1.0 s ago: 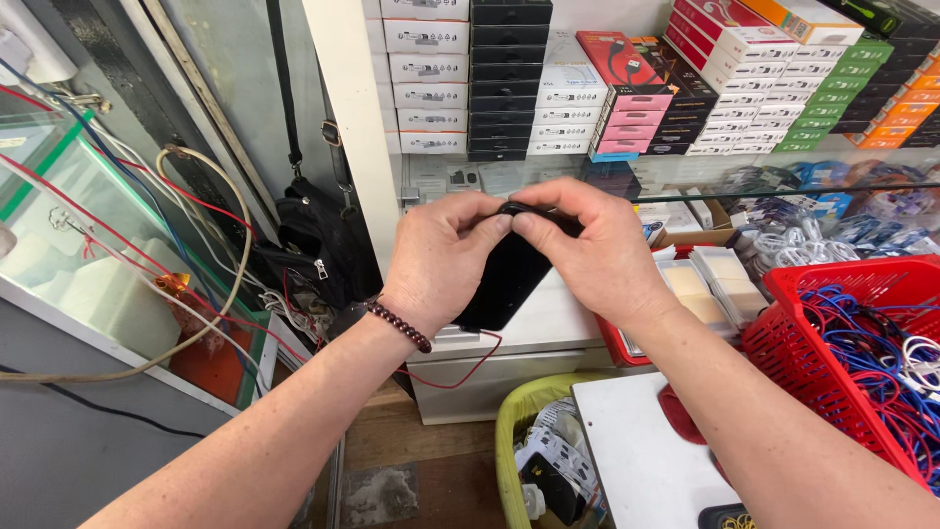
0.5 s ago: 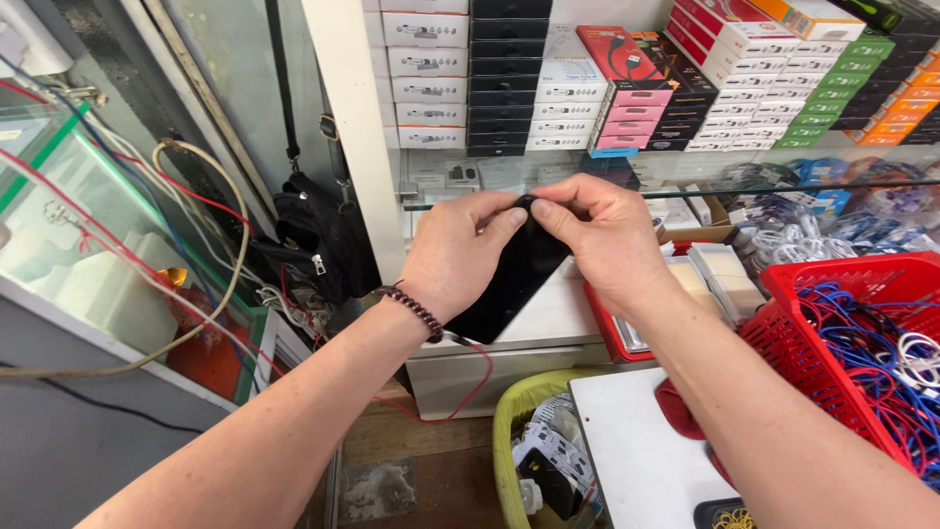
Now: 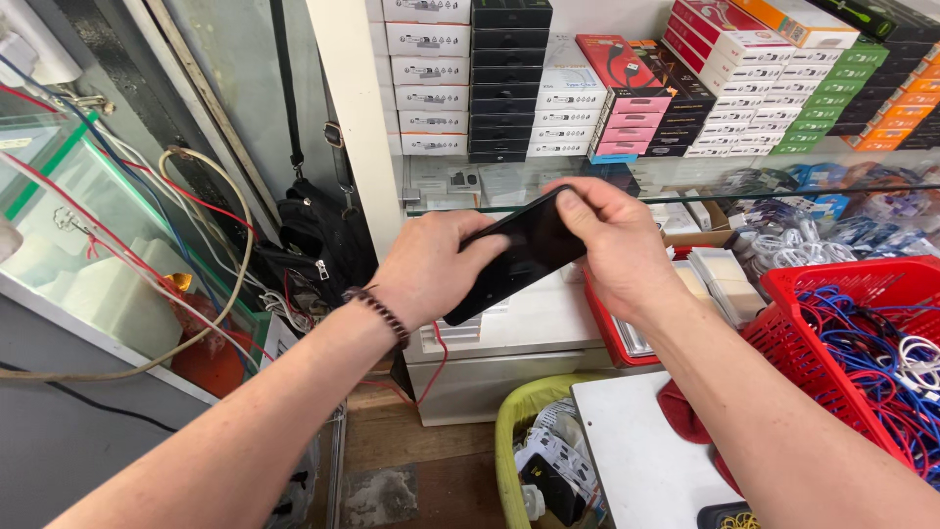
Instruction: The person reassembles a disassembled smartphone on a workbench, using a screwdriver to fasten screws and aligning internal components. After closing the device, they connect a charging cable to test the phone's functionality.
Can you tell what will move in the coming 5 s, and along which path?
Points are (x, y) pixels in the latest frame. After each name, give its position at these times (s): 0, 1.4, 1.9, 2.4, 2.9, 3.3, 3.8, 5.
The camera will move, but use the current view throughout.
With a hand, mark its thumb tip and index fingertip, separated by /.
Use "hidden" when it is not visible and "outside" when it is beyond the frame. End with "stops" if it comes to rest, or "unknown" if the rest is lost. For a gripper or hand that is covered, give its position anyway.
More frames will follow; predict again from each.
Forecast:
black smartphone: (517, 253) (472, 265) (475, 271) (503, 272) (492, 270) (470, 220) (453, 219) (449, 224)
red charging cable: (417, 400) (396, 378) (377, 368) (394, 386) (403, 430) (517, 395) (491, 368) (495, 400)
left hand: (499, 238)/(498, 231) (461, 245)/(463, 230) (469, 224)/(467, 202) (472, 229)/(468, 215) (458, 260)/(465, 252) (462, 214)/(471, 207) (389, 161)/(442, 162) (456, 184)/(420, 155)
right hand: (556, 199)/(539, 192) (477, 246)/(471, 227) (490, 245)/(481, 224) (501, 226)/(493, 213) (526, 217)/(515, 203) (501, 233)/(495, 235) (498, 240)/(482, 252) (489, 260)/(478, 266)

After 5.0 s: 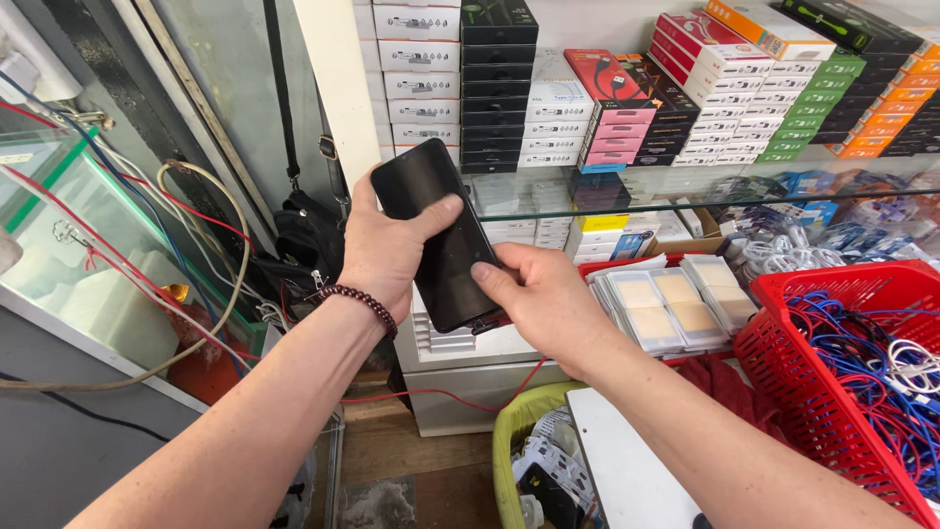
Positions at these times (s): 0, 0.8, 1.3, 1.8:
black smartphone: (439, 235) (439, 257) (433, 258) (426, 225)
red charging cable: (485, 408) (461, 427) (451, 435) (452, 413)
left hand: (445, 196)/(410, 168) (409, 190)/(471, 216) (361, 185)/(453, 203) (351, 137)/(453, 158)
right hand: (478, 270)/(468, 276) (482, 276)/(464, 293) (479, 286)/(457, 302) (502, 268)/(485, 283)

